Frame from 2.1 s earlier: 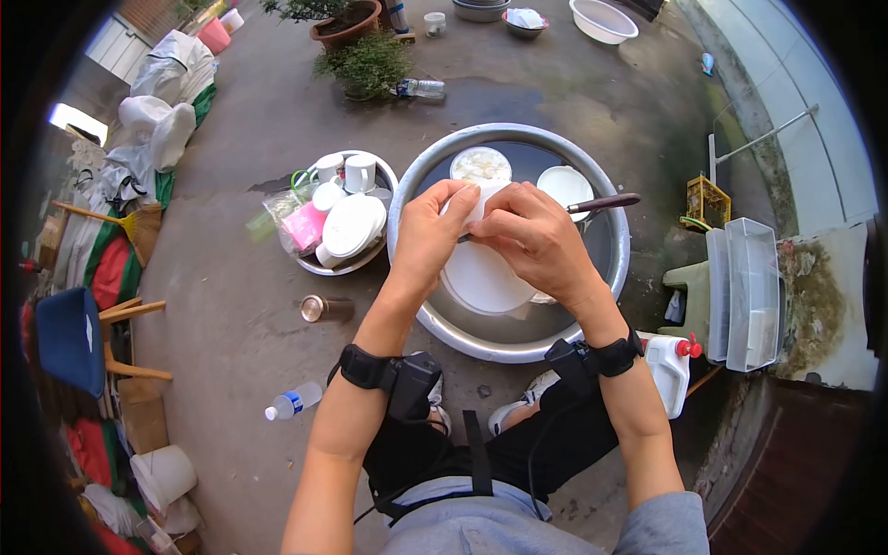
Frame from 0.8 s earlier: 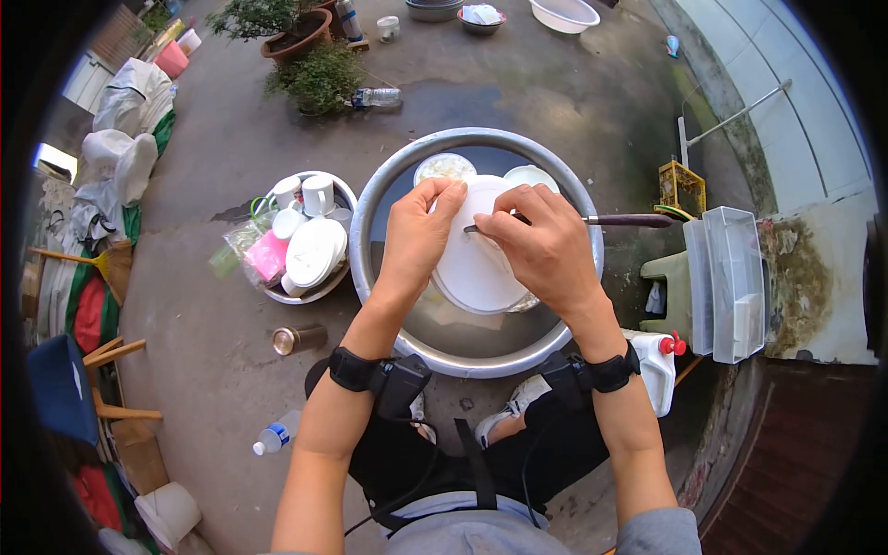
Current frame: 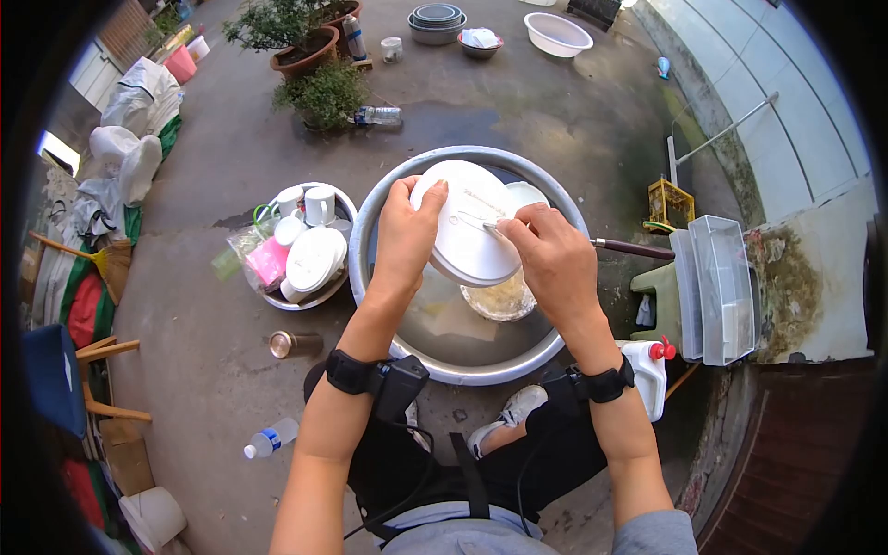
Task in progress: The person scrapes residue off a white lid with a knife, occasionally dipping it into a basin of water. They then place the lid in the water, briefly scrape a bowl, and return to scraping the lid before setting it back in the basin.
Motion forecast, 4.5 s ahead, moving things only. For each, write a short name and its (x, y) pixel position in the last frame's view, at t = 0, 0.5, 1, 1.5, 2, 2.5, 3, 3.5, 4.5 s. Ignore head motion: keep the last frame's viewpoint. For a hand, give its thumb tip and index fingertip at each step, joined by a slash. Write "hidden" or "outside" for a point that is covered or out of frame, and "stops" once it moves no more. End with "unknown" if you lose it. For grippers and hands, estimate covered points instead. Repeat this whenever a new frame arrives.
round white plastic lid: (470, 223) (474, 229) (477, 227) (486, 215) (488, 207) (492, 203) (494, 206) (492, 214) (489, 224)
knife with dark brown handle: (594, 241) (589, 251) (590, 252) (559, 224) (595, 239) (600, 234) (599, 247) (610, 226) (609, 234)
left hand: (439, 181)/(436, 185) (453, 188)/(446, 185) (459, 188)/(452, 186) (463, 179)/(459, 176) (459, 181)/(453, 173) (456, 183)/(454, 173) (456, 186)/(458, 179) (451, 189)/(455, 182) (448, 190)/(457, 184)
right hand: (518, 238)/(509, 228) (510, 238)/(501, 225) (511, 238)/(501, 224) (535, 221)/(533, 198) (541, 217)/(542, 198) (545, 213)/(548, 203) (541, 215)/(546, 207) (541, 222)/(543, 215) (549, 241)/(548, 236)

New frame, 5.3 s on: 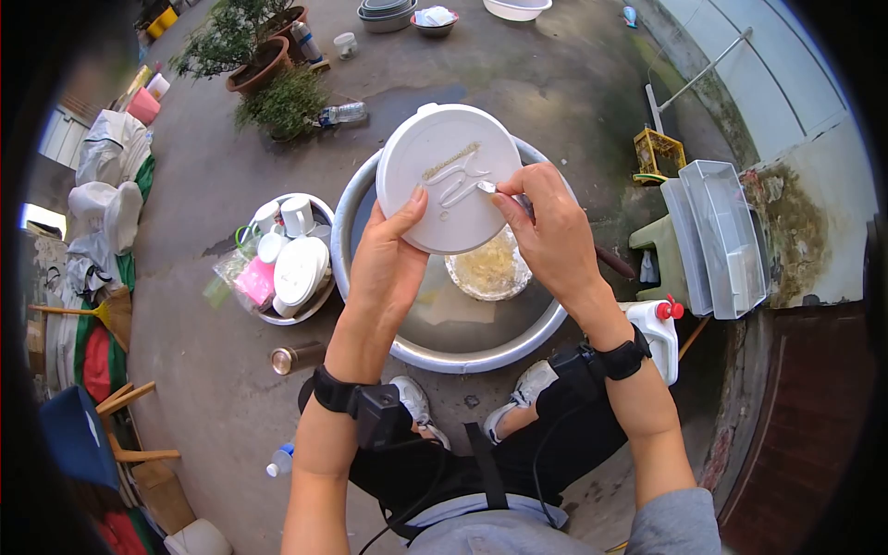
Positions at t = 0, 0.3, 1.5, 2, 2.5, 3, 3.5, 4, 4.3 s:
round white plastic lid: (448, 179) (452, 178) (450, 177) (455, 190) (414, 249) (425, 302) (424, 314) (430, 318) (439, 317)
knife with dark brown handle: (566, 232) (560, 239) (561, 236) (565, 229) (497, 318) (471, 362) (469, 365) (461, 363) (463, 359)
left hand: (422, 190)/(417, 170) (430, 195)/(420, 170) (426, 195)/(417, 172) (425, 199)/(419, 178) (398, 240)/(393, 226) (414, 293)/(413, 286) (412, 307)/(413, 302) (411, 305)/(402, 301) (424, 311)/(408, 297)
right hand: (499, 201)/(512, 194) (502, 196)/(514, 192) (512, 189)/(522, 183) (522, 180)/(532, 171) (472, 261)/(471, 259) (468, 312)/(468, 303) (473, 304)/(464, 319) (462, 306)/(464, 315) (468, 303)/(473, 314)

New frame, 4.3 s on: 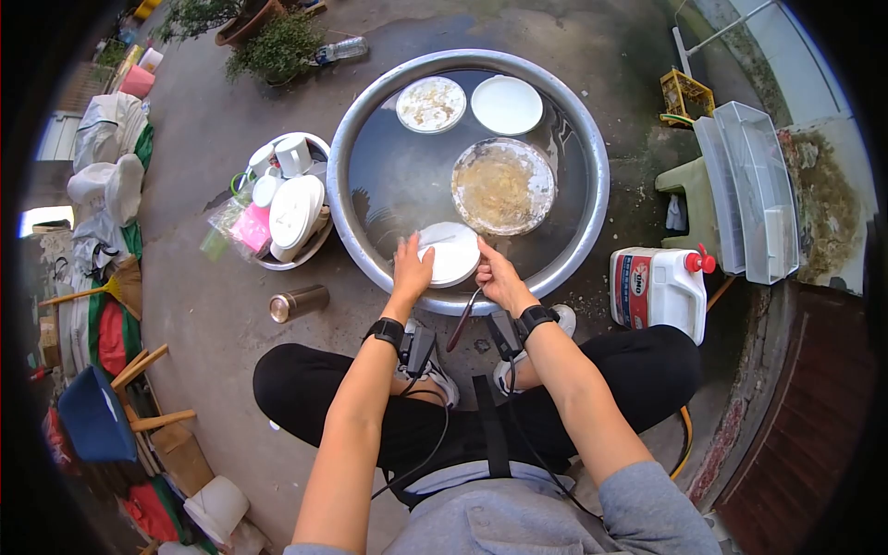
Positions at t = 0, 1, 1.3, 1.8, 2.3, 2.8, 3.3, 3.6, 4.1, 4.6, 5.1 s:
round white plastic lid: (445, 254) (448, 248) (450, 250) (446, 255) (446, 261) (424, 244) (413, 169) (415, 171) (427, 161) (447, 160) (442, 163)
knife with dark brown handle: (470, 301) (463, 303) (467, 299) (471, 301) (478, 304) (480, 297) (536, 203) (543, 168) (539, 127) (558, 122) (541, 120)
left hand: (429, 248)/(412, 233) (477, 277)/(478, 254) (455, 268)/(445, 244) (449, 257)/(444, 234) (441, 240)/(411, 245) (409, 226)/(406, 223) (389, 173)/(388, 156) (390, 170)/(387, 147) (400, 152)/(402, 130) (421, 152)/(421, 131) (420, 158)/(419, 134)
right hand: (477, 239)/(482, 252) (483, 245)/(479, 253) (487, 244)/(485, 254) (478, 248)/(481, 253) (477, 250)/(478, 257) (477, 243)/(474, 245) (461, 174)/(465, 171) (455, 154)/(461, 146) (445, 126)/(449, 114) (453, 126)/(458, 120) (443, 134)/(447, 128)

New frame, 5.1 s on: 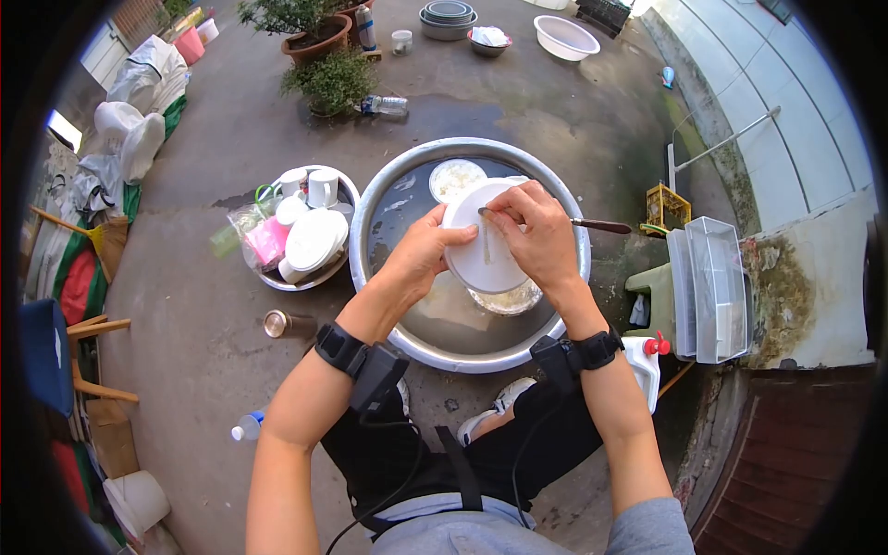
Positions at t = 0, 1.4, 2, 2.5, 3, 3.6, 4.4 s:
round white plastic lid: (488, 234) (479, 232) (466, 227) (465, 228) (455, 225) (410, 267) (421, 286)
knife with dark brown handle: (568, 221) (557, 225) (544, 225) (541, 227) (556, 235) (521, 303) (521, 309)
left hand: (477, 226)/(474, 208) (466, 220)/(462, 205) (454, 219)/(451, 207) (454, 218)/(451, 206) (443, 216)/(438, 203) (405, 258)/(398, 252) (413, 274)/(410, 278)
right hand: (498, 214)/(503, 210) (508, 208)/(514, 201) (505, 197)/(501, 195) (498, 202)/(493, 193) (493, 208)/(494, 205) (463, 310)/(470, 312) (466, 312)/(469, 308)

